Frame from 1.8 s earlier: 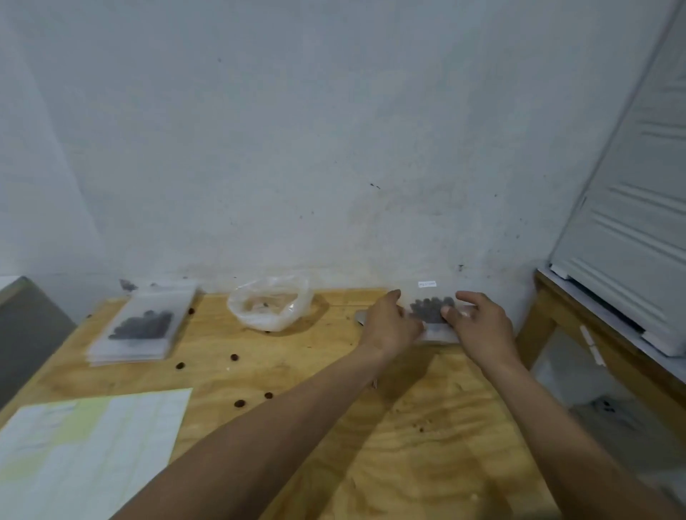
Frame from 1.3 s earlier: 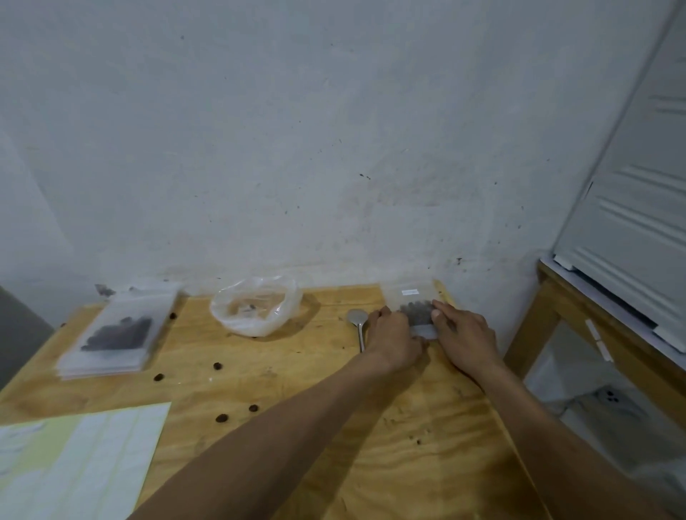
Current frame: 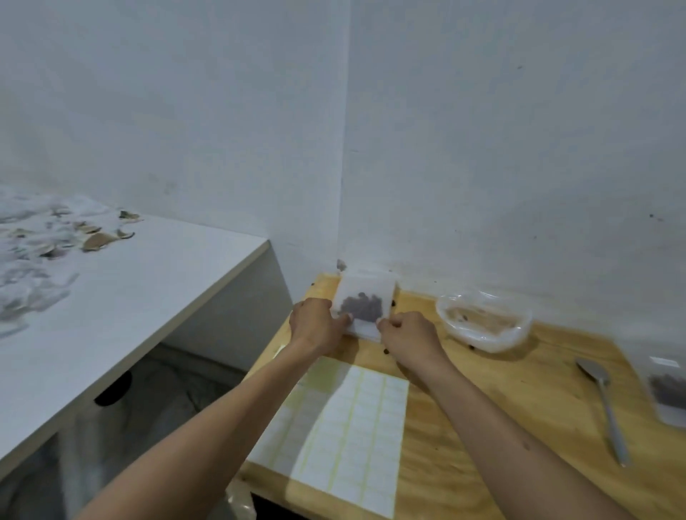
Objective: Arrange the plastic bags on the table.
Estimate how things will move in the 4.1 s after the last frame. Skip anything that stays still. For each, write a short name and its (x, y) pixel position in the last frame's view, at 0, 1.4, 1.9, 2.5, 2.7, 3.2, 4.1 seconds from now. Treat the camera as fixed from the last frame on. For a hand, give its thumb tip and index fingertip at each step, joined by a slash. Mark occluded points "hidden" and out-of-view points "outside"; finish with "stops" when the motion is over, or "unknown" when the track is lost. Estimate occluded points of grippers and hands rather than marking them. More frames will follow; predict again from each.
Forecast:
clear pouch of coffee beans: (362, 305) (281, 307) (334, 322) (410, 327) (416, 326) (425, 328) (470, 328)
small white sticker label: hidden hidden (352, 302) (423, 285) (431, 284) (433, 285) (478, 283)
left hand: (347, 313)/(328, 311) (259, 293)/(270, 300) (312, 314)/(323, 287) (412, 275)/(420, 287) (425, 282)/(427, 285) (427, 284)/(430, 288) (467, 283)/(467, 290)
right hand: (381, 319)/(387, 344) (323, 354)/(328, 368) (360, 305)/(363, 302) (436, 285)/(437, 284) (440, 284)/(441, 283) (447, 282)/(476, 269) (487, 332)/(502, 309)

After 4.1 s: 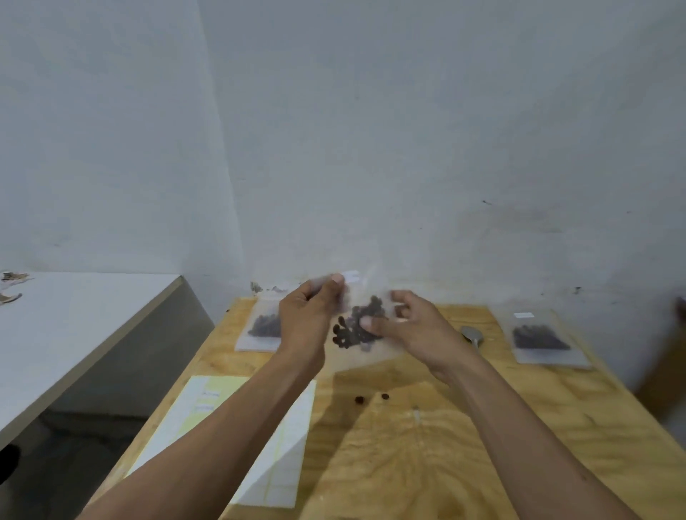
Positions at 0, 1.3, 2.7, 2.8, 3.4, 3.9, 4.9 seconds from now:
clear pouch of coffee beans: (359, 318) (541, 328) hidden hidden hidden hidden (537, 335)
clear pouch of coffee beans: (265, 324) (265, 324) (280, 324) (279, 318) (179, 312) (176, 328) (302, 321)
small white sticker label: (352, 278) (533, 310) hidden hidden hidden hidden (522, 314)
left hand: (342, 280)/(343, 286) (539, 366)/(515, 338) (252, 330)/(247, 302) (245, 330)/(242, 301) (157, 305)/(155, 314) (154, 318)/(156, 326) (281, 287)/(292, 283)
right hand: (362, 318)/(379, 296) (567, 334)/(565, 330) (291, 324)/(295, 310) (290, 320)/(301, 304) (226, 372)/(235, 379) (222, 386)/(230, 402) (310, 281)/(303, 276)

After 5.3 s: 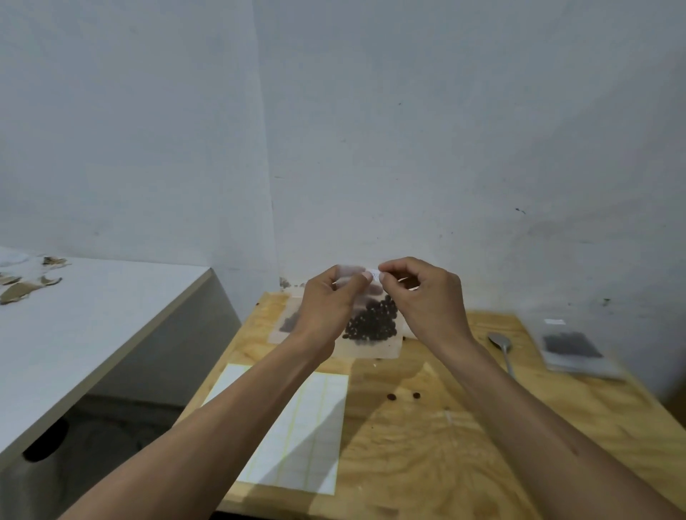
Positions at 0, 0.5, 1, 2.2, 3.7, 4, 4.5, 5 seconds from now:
clear pouch of coffee beans: (372, 314) (392, 318) (423, 310) (569, 335) hidden hidden hidden hidden
clear pouch of coffee beans: (288, 319) (288, 319) (288, 319) (288, 319) (306, 314) (269, 312) (225, 319) (218, 321)
small white sticker label: (374, 274) (393, 276) (421, 270) (561, 316) hidden hidden hidden hidden
left hand: (369, 272)/(367, 276) (386, 275)/(387, 281) (412, 269)/(414, 280) (567, 332)/(550, 334) (288, 320)/(279, 313) (265, 290)/(258, 303) (217, 290)/(219, 310) (206, 291)/(201, 313)
right hand: (385, 273)/(380, 269) (403, 271)/(405, 273) (428, 290)/(439, 281) (594, 330)/(597, 328) (325, 327)/(319, 318) (299, 320)/(298, 309) (261, 389)/(268, 400) (256, 391)/(258, 398)

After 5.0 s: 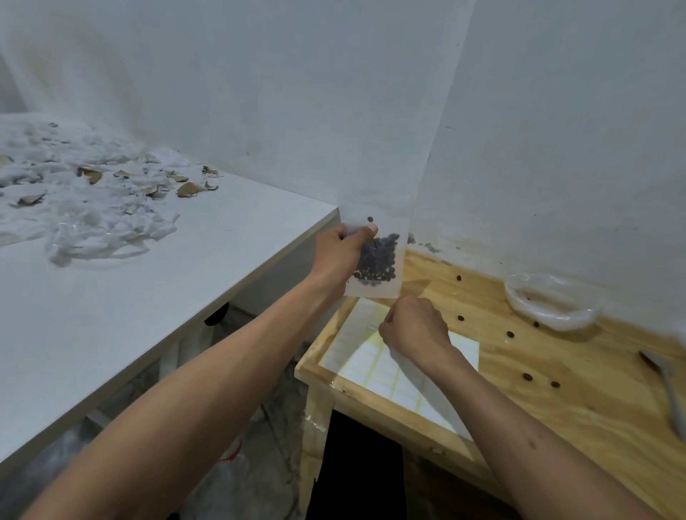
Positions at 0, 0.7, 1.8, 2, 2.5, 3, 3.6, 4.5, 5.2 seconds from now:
clear pouch of coffee beans: (375, 255) (378, 261) (458, 277) (492, 281) (556, 287) (560, 296) (564, 309) outside outside
small white sticker label: hidden (376, 329) (489, 255) (522, 252) (569, 246) (569, 255) (572, 269) outside outside
left hand: (376, 225)/(368, 244) (378, 230)/(372, 245) (455, 232)/(458, 239) (480, 242)/(482, 254) (537, 230)/(543, 245) (550, 252)/(547, 259) (558, 269)/(554, 263) outside/(677, 323) outside
right hand: (392, 329)/(392, 335) (395, 335)/(394, 337) (488, 258)/(485, 256) (520, 255)/(518, 250) (558, 246)/(575, 241) (565, 252)/(612, 236) (565, 269)/(606, 260) outside outside

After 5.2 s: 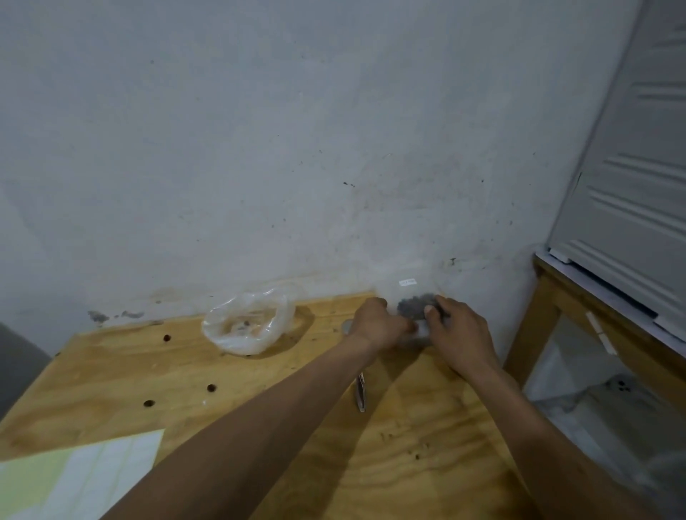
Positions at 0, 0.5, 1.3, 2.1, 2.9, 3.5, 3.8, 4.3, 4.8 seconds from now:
loose coffee beans: (236, 434) (236, 434) (236, 434) (236, 434) (236, 434) (246, 360) (224, 379) (227, 387) (249, 434)
left hand: (415, 323)/(400, 313) (294, 276)/(296, 266) (109, 370)/(88, 353) (107, 370)/(87, 355) (109, 371)/(91, 361) (177, 362)/(177, 349) (178, 362)/(176, 344) (177, 362)/(177, 345) (176, 363)/(177, 349)
right hand: (430, 307)/(435, 300) (376, 279)/(381, 265) (164, 341)/(162, 330) (115, 416)/(135, 401) (253, 348)/(257, 346) (249, 344)/(245, 349) (200, 372)/(211, 387) (220, 366)/(222, 371) (222, 449)/(231, 431)

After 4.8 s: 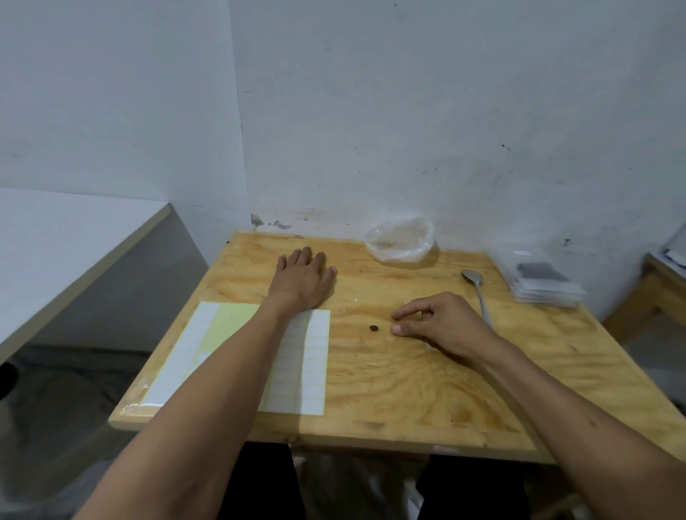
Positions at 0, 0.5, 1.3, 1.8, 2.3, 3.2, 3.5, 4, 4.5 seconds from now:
crumpled open plastic bag: (400, 239) (400, 239) (413, 233) (402, 204) (387, 200) (365, 195) (411, 205) outside outside
loose coffee beans: (416, 323) (406, 313) (466, 319) (477, 295) (455, 265) (395, 244) (452, 286) outside outside
left hand: (330, 267)/(321, 260) (330, 267)/(320, 265) (406, 270)/(375, 221) (384, 228)/(356, 197) (378, 222)/(346, 190) (357, 220)/(331, 191) (399, 234)/(372, 203) (648, 298)/(614, 243) outside
right hand: (390, 329)/(393, 320) (384, 313)/(391, 324) (444, 320)/(446, 325) (452, 301)/(453, 301) (422, 265)/(447, 267) (376, 242)/(385, 251) (428, 287)/(430, 290) (653, 370)/(645, 361) outside

